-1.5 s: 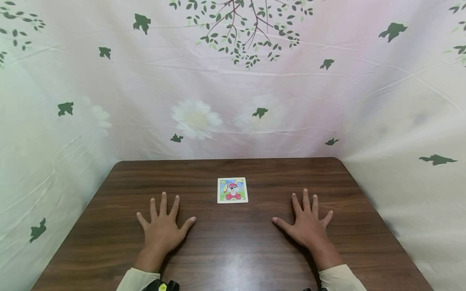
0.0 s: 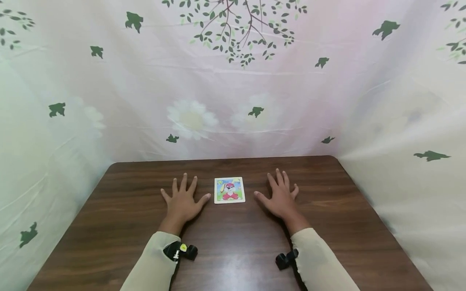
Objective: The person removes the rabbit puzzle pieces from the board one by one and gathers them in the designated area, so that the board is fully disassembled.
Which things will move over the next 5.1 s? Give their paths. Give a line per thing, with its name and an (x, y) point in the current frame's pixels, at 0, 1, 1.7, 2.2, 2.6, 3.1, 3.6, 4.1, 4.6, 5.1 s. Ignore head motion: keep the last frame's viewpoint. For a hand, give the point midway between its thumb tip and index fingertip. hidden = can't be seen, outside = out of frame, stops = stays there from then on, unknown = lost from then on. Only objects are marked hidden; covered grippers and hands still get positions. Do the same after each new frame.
green and blue corner puzzle piece: (221, 184) (221, 184) (221, 183) (221, 183) (220, 183) (220, 182) (220, 182) (222, 181) (228, 180) (244, 178)
left hand: (205, 187) (221, 189) unknown
right hand: (266, 183) (225, 182) (223, 184) (222, 183) (221, 184) (221, 184) (222, 183) (223, 181) (233, 179) (251, 177)

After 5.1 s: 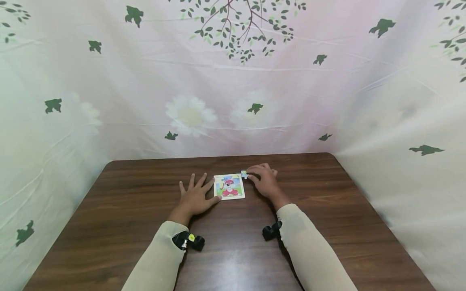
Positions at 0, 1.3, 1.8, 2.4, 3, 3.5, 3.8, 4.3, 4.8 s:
right hand: (250, 174) (253, 179) (250, 178) (238, 178) (226, 180) stops

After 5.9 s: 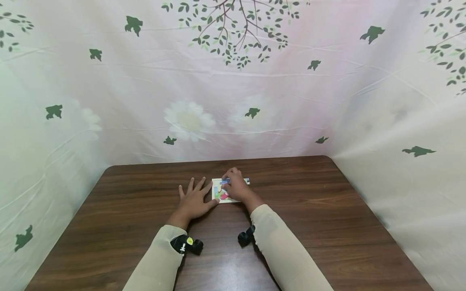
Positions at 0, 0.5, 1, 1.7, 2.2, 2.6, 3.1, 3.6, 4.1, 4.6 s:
blue and pink edge puzzle piece: (226, 182) (227, 182) (226, 182) (227, 182) (227, 182) (227, 182) (231, 180) (241, 178) (250, 177) (255, 180)
right hand: (224, 184) (225, 182) (226, 184) (225, 186) (225, 184) (225, 182) (233, 182) (244, 179) (255, 179) (261, 180)

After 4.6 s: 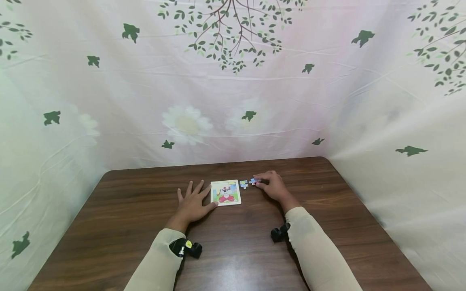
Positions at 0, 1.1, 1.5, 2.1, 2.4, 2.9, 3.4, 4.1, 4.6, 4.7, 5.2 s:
right hand: (259, 182) (257, 182) (256, 180) (240, 180) (236, 182) (233, 188) (233, 189) (233, 189) (233, 186) stops

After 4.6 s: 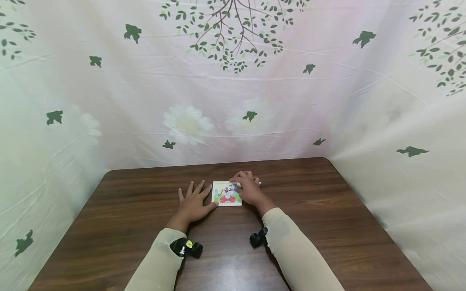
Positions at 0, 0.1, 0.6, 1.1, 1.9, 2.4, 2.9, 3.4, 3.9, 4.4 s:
yellow and blue corner puzzle piece: (235, 186) (235, 186) (236, 185) (237, 183) (256, 178) (263, 180) stops
right hand: (234, 186) (235, 186) (237, 184) (242, 183) (261, 180) (269, 180) (271, 182) (270, 181) (269, 181) (267, 178)

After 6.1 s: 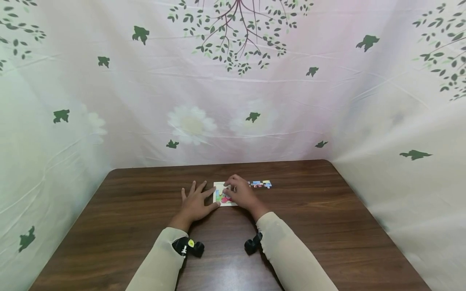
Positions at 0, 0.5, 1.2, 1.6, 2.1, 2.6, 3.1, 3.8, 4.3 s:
puzzle piece with rabbit ear: (219, 193) (219, 193) (219, 192) (219, 192) (219, 192) (220, 191) (230, 188) (239, 188) (248, 188)
right hand: (226, 191) (224, 194) (224, 193) (224, 193) (224, 193) (226, 190) (236, 187) (247, 188) (255, 189)

